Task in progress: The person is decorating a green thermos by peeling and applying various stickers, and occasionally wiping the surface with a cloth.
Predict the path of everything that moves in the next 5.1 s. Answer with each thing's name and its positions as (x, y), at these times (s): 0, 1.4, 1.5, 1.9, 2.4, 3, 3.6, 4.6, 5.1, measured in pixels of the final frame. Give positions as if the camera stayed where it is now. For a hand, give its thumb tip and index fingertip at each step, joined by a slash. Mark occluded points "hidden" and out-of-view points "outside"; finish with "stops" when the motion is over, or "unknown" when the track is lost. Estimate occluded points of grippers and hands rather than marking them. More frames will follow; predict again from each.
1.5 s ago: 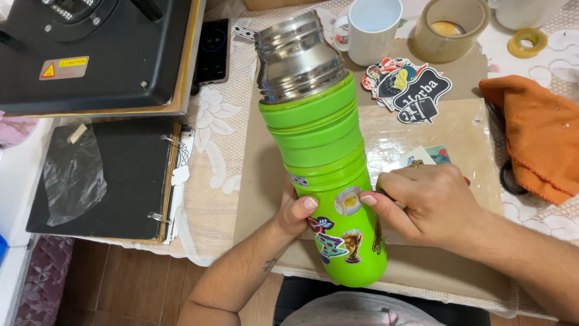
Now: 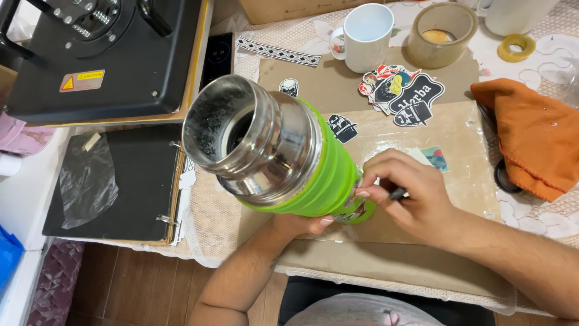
green steel thermos: (303, 163) (306, 163) (305, 161) (294, 152) (316, 152) (315, 152) (314, 152) (328, 156) (328, 157)
black and red utility knife: (396, 193) (395, 190) (391, 191) (378, 175) (380, 179) (377, 180) (373, 183) (377, 172) (377, 172)
round holographic sticker: (352, 197) (353, 197) (352, 196) (315, 182) (332, 181) (332, 179) (331, 176) (340, 188) (341, 188)
left hand: (344, 219)/(337, 194) (341, 219)/(339, 193) (342, 219)/(340, 188) (307, 199)/(323, 165) (302, 174)/(331, 147) (303, 174)/(320, 143) (302, 173)/(320, 142) (312, 178)/(332, 144) (313, 177)/(333, 146)
right hand: (357, 186)/(359, 184) (361, 182)/(361, 187) (358, 182)/(360, 186) (362, 182)/(364, 172) (352, 204)/(379, 187) (352, 200)/(389, 187) (352, 196)/(385, 187) (356, 212)/(399, 180) (355, 212)/(400, 179)

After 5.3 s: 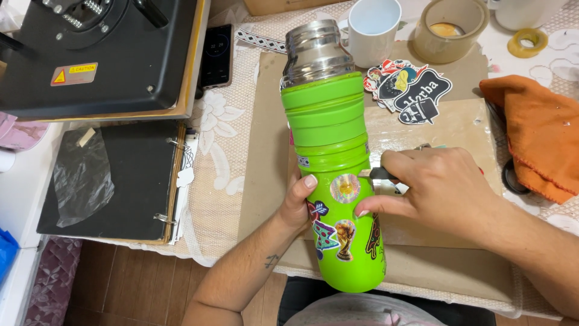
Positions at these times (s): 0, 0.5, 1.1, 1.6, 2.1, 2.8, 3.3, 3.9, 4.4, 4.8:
green steel thermos: (332, 156) (329, 154) (326, 154) (306, 149) (291, 161) (295, 162) (293, 161) (289, 158) (284, 152) (283, 154)
black and red utility knife: (384, 174) (384, 180) (382, 183) (408, 177) (425, 191) (427, 175) (408, 179) (384, 194) (400, 173) (380, 189)
round holographic sticker: (345, 187) (343, 186) (340, 182) (338, 176) (351, 188) (355, 189) (354, 187) (352, 184) (349, 177) (349, 183)
left hand: (316, 178)/(336, 144) (313, 178)/(327, 137) (311, 174)/(325, 139) (308, 183)/(310, 138) (326, 212)/(321, 176) (331, 212)/(331, 173) (333, 209)/(331, 166) (330, 203)/(326, 169) (331, 197)/(318, 147) (330, 201)/(318, 156)
right hand: (360, 213)/(410, 181) (360, 206)/(407, 185) (359, 203)/(402, 187) (362, 195)/(362, 162) (370, 198)/(372, 184) (378, 183)/(382, 159) (375, 180)/(370, 140) (366, 167)/(362, 164) (352, 166)/(354, 161) (356, 165)/(357, 171)

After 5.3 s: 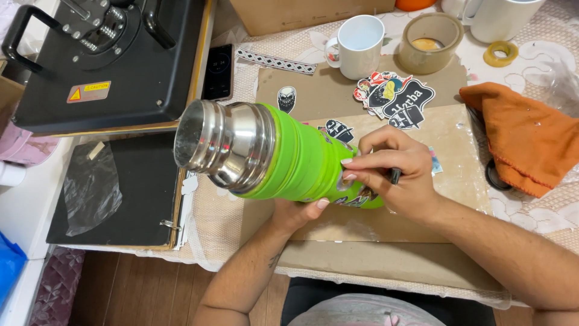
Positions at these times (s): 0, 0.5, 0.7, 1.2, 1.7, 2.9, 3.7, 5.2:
green steel thermos: (287, 157) (286, 154) (288, 153) (298, 131) (317, 117) (340, 112) (330, 107) (342, 101)
black and red utility knife: (394, 176) (369, 184) (375, 187) (388, 164) (382, 174) hidden hidden (483, 119)
round holographic sticker: (345, 180) (343, 182) (344, 183) (350, 164) (350, 160) (371, 150) (364, 144) (363, 140)
left hand: (328, 196)/(321, 159) (325, 196)/(316, 158) (326, 197)/(319, 160) (333, 191)/(302, 126) (323, 132)/(292, 84) (353, 121)/(322, 76) (343, 114)/(316, 74) (353, 101)/(325, 52)
right hand: (344, 172)/(347, 162) (347, 169)/(347, 171) (348, 170)/(350, 173) (351, 148)/(353, 149) (357, 148)/(359, 152) (400, 138)/(394, 140) (391, 128)/(389, 133) (368, 144)/(387, 140)

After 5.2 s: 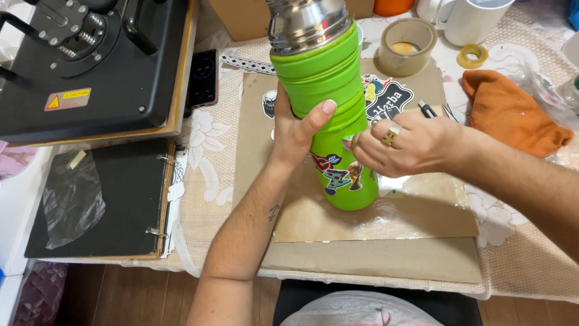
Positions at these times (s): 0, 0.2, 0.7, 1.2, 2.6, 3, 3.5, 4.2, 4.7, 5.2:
green steel thermos: (327, 104) (325, 102) (328, 100) (323, 99) (319, 99) (330, 97) (357, 94) (353, 98) stops
round holographic sticker: (348, 142) (349, 143) (357, 139) (346, 136) (348, 135) (368, 133) (392, 144) (388, 152) (379, 162) (380, 163)
left hand: (337, 104)/(308, 57) (337, 106)/(310, 57) (333, 104)/(311, 63) (326, 96)/(304, 60) (323, 92)/(299, 55) (342, 100)/(291, 51) (381, 116)/(317, 54) (377, 119)/(330, 65) (361, 126)/(335, 49) (361, 131)/(345, 57)
right hand: (353, 146)/(371, 142) (349, 147)/(368, 142) (351, 154)/(392, 143) (358, 131)/(371, 138) (355, 136)/(365, 138) (378, 132)/(373, 157) (390, 150)/(392, 141) (389, 154)/(383, 170) (380, 167)/(381, 187) (383, 169)/(387, 189)

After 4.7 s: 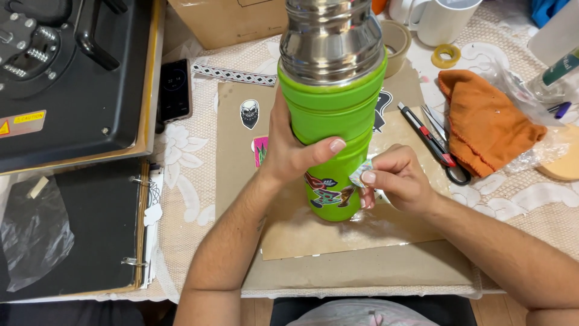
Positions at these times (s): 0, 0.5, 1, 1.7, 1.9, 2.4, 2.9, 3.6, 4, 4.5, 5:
green steel thermos: (333, 113) (331, 115) (316, 106) (324, 115) (331, 114) (325, 115) (332, 117) (298, 128) (309, 129) stops
round holographic sticker: (361, 174) (362, 176) (372, 172) (417, 178) (417, 178) (417, 178) hidden hidden hidden hidden hidden
orange cloth: (485, 122) (485, 122) (485, 122) (485, 122) (493, 130) (498, 117) (362, 166) (443, 217) (444, 247) (409, 224) (432, 219)
clear bottle with green label: (558, 72) (558, 72) (558, 72) (558, 72) (558, 72) (558, 72) (558, 72) (558, 72) (558, 72) (558, 72) (569, 90)
left hand: (340, 140)/(307, 62) (340, 145)/(317, 70) (321, 126)/(313, 63) (316, 142)/(322, 87) (324, 140)/(334, 90) (321, 133)/(325, 82) (336, 139)/(316, 70) (301, 174)/(292, 122) (414, 300)/(376, 221) (423, 194)/(423, 181) (466, 206)/(476, 163)
right hand: (362, 179)/(365, 198) (365, 182)/(370, 200) (373, 182)/(381, 199) (472, 150)/(471, 137) (438, 95)/(446, 81) (532, 55)/(533, 45) (352, 188)/(342, 183) (466, 159)/(453, 151) (448, 234)/(442, 216) (577, 36)/outside (559, 109)/outside

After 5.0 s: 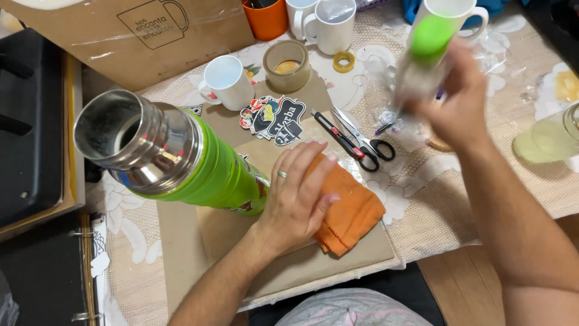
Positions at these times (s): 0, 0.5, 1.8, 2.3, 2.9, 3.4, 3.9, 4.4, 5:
orange cloth: (346, 208) (334, 204) (334, 204) (334, 204) (342, 203) (366, 192) (372, 187) (359, 154) (367, 201)
clear bottle with green label: (421, 77) (359, 237) (410, 188) (378, 198) (374, 194) (396, 177) (402, 159) (395, 195) (469, 203)
green bottle cap: (432, 34) (335, 244) (354, 92) stops
left hand: (335, 196)/(332, 159) (350, 276)/(329, 225) (316, 137)/(317, 133) (309, 158)/(298, 145) (331, 146)/(322, 138) (356, 166)/(356, 139) (358, 163)/(353, 128) (357, 189)/(355, 152) (324, 157)/(307, 123)
right hand: (402, 97)/(421, 43) (357, 267)/(330, 217) (397, 204)/(411, 156) (367, 221)/(368, 173) (368, 220)/(372, 172) (392, 207)/(400, 159) (398, 195)/(435, 172) (385, 225)/(398, 163) (443, 219)/(472, 175)

